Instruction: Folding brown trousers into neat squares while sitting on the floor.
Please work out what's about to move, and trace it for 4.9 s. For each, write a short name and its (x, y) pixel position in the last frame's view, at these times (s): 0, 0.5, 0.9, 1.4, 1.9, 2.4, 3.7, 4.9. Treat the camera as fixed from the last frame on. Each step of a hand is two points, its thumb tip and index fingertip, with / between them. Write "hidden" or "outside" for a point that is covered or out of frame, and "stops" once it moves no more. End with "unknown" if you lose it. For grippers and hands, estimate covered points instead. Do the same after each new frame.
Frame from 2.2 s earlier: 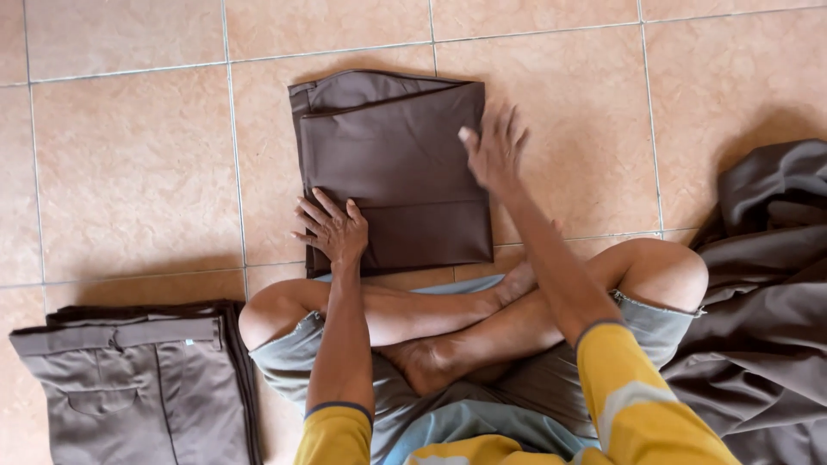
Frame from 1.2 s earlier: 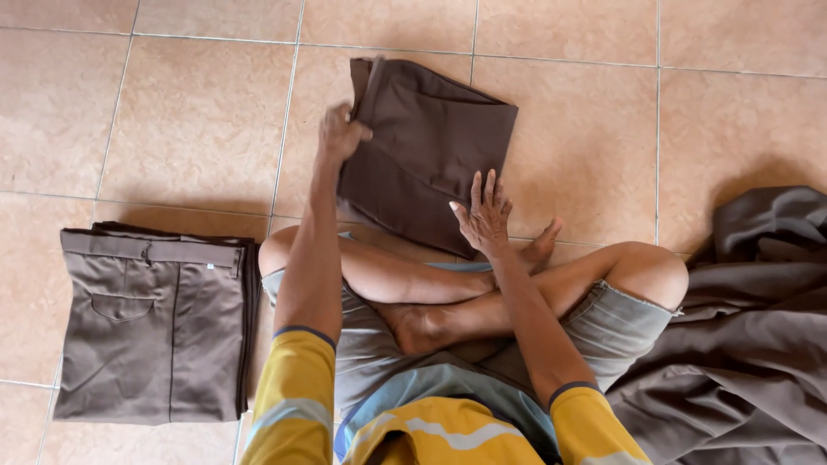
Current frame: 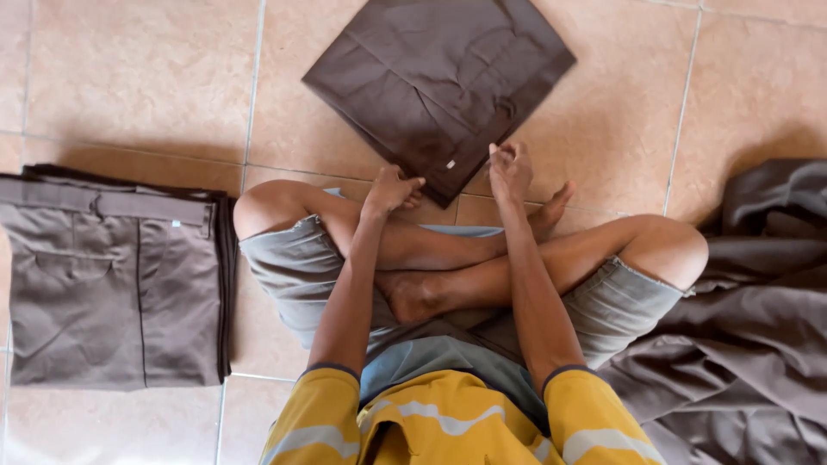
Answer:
brown trousers, folded square: (439, 80) (445, 83) (463, 64) (464, 72) (442, 89) (437, 111) (430, 101) (401, 92)
left hand: (426, 178)/(409, 174) (429, 173)/(420, 174) (418, 175)/(414, 178) (391, 169)/(385, 163) (388, 179)/(380, 175) (407, 194)/(396, 206) (360, 125)/(325, 104) (344, 147)/(313, 115)
right hand: (486, 145)/(497, 149) (475, 164)/(483, 170) (518, 157)/(538, 143) (501, 141)/(514, 139) (502, 163)/(513, 143) (511, 157)/(514, 136) (428, 239)/(426, 220) (485, 154)/(504, 155)

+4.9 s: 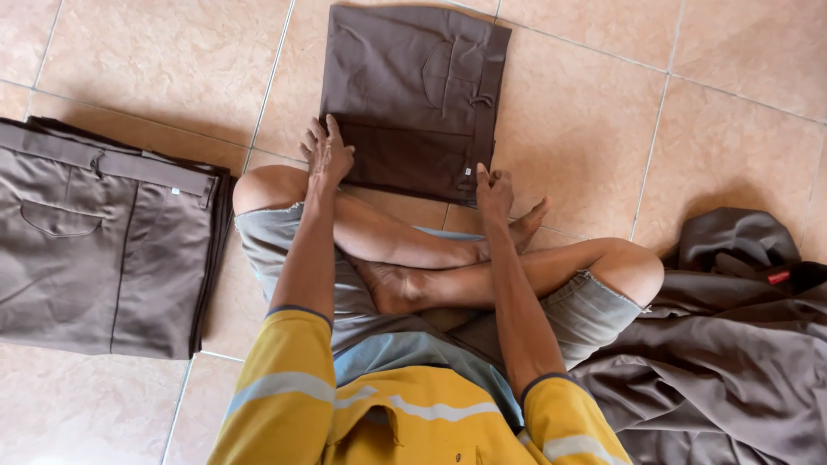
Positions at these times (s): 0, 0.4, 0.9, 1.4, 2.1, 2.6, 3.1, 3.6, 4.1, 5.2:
brown trousers, folded square: (413, 103) (419, 108) (419, 108) (430, 115) (442, 114) (438, 106) (440, 122) (444, 123) (439, 124) (441, 133)
left hand: (350, 148)/(326, 115) (370, 144)/(348, 105) (402, 151)/(365, 106) (352, 128)/(326, 111) (363, 126)/(348, 118) (401, 142)/(372, 97) (368, 139)/(355, 128) (373, 128)/(350, 130) (370, 133)/(349, 126) (367, 138)/(348, 127)
right hand: (481, 169)/(496, 173) (465, 167)/(504, 145) (451, 167)/(488, 149) (493, 165)/(498, 167) (517, 141)/(517, 156) (479, 142)/(502, 122) (500, 163)/(518, 163) (509, 153)/(519, 166) (503, 154)/(515, 165) (510, 151)/(525, 148)

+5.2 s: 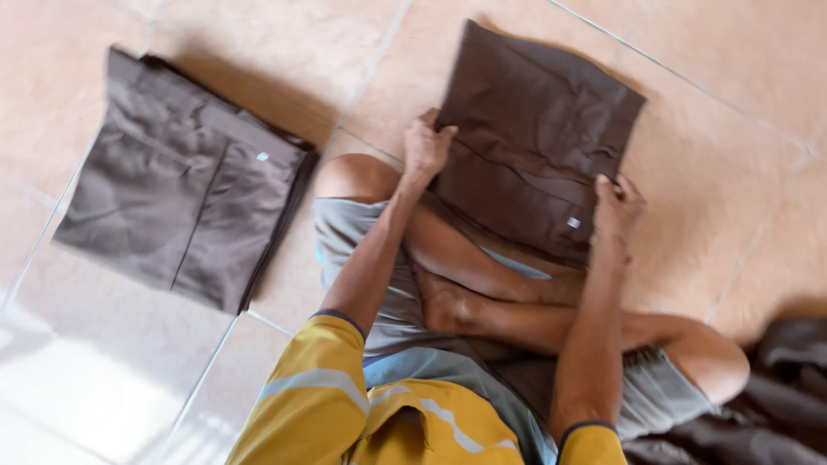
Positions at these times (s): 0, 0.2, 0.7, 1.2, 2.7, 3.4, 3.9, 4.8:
brown trousers, folded square: (532, 142) (494, 149) (44, 168) (89, 204) (168, 204) stops
left hand: (455, 130)/(438, 114) (411, 125)/(404, 114) outside (105, 270)/(114, 277) (330, 162)/(283, 126) outside (691, 460)/(717, 427) (715, 422)/(733, 421)
right hand: (602, 176)/(619, 176) (589, 156)/(603, 143) (242, 71)/(249, 66) (199, 146)/(204, 116) (466, 168)/(501, 143) outside (654, 449)/(668, 449) (640, 429)/outside

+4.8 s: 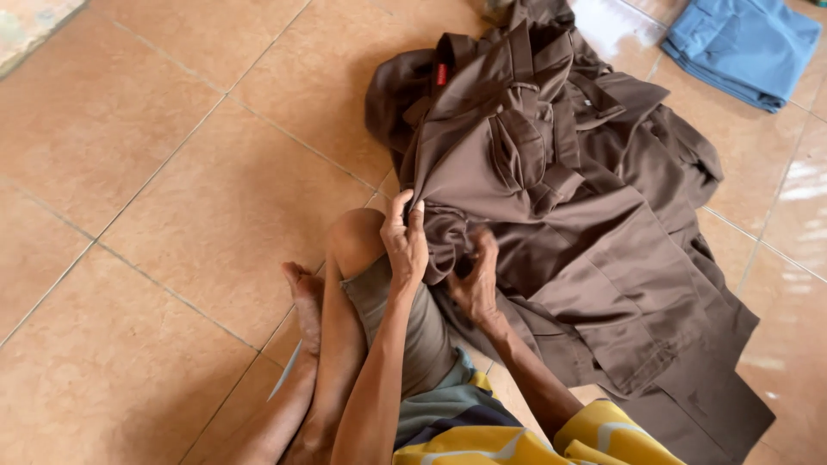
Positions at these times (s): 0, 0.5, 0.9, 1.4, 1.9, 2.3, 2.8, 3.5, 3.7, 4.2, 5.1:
brown trousers, loose: (498, 174) (414, 221) (408, 215) (144, 361) (132, 426) (136, 414) (130, 461) (179, 358) (157, 394) (165, 432) outside
left hand: (416, 209)/(415, 193) (343, 276)/(339, 276) (336, 246)/(328, 238) outside outside (174, 449)/outside (179, 432)/(175, 422) (229, 400)/(209, 377) (169, 439)/(164, 429) (203, 402)/(188, 397) (180, 450)/(100, 460)
right hand: (440, 260)/(473, 231) (453, 254)/(438, 258) (444, 196)/(441, 199) (219, 382)/(194, 371) (229, 333)/(256, 266) (212, 366)/(203, 359) outside (225, 375)/(228, 331) (214, 437)/(227, 390) (226, 373)/(238, 359) (186, 402)/(162, 402)

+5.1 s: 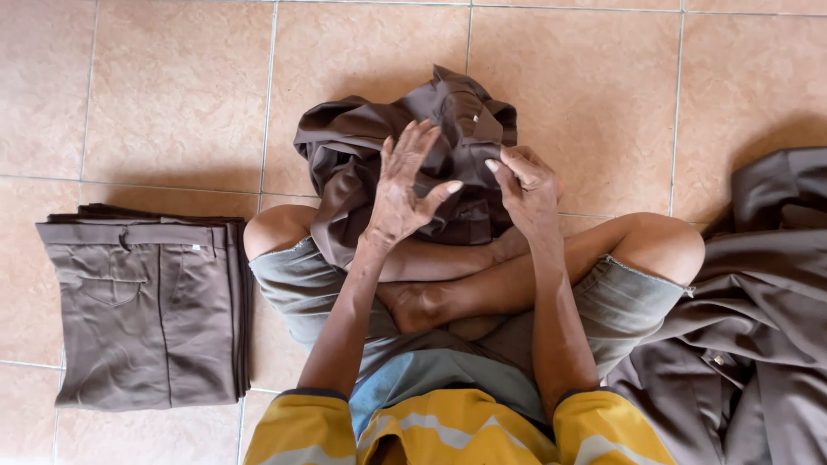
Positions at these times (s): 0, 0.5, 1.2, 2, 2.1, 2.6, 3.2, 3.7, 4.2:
brown trousers, loose: (407, 161) (406, 176) (399, 151) (419, 154) (414, 158) (358, 158) (419, 134) (421, 98) (425, 112)
left hand: (462, 186)/(440, 131) (427, 160)/(425, 167) (282, 65)/(300, 66) (479, 173)/(487, 167) (478, 188)/(478, 168) (243, 155)/(247, 159) (244, 155)/(251, 155) (239, 161)/(247, 156) (230, 166)/(241, 166)
right hand: (493, 166)/(489, 147) (496, 166)/(479, 146) (477, 203)/(488, 193) (497, 178)/(496, 162) (494, 174)/(502, 156) (438, 217)/(428, 195) (476, 195)/(495, 155) (543, 47)/(557, 8) (500, 176)/(509, 153)

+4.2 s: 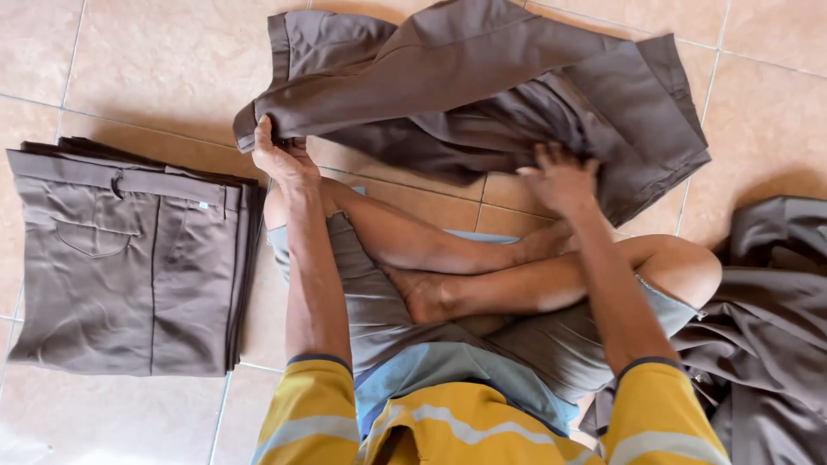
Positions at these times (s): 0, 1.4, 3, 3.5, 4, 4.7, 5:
brown trousers, loose: (478, 97) (496, 124) (534, 128) (520, 126) (516, 131) stops
left hand: (259, 117)/(267, 120) (274, 108)/(274, 115) (266, 113)/(273, 111) (259, 118)/(264, 110) (255, 120)/(260, 114) stops
right hand: (529, 174)/(539, 152) (487, 204)/(492, 192) (575, 147)/(582, 138) (540, 203)/(560, 183) (552, 184)/(565, 178) (545, 210)/(539, 201) (611, 195)/(554, 191)

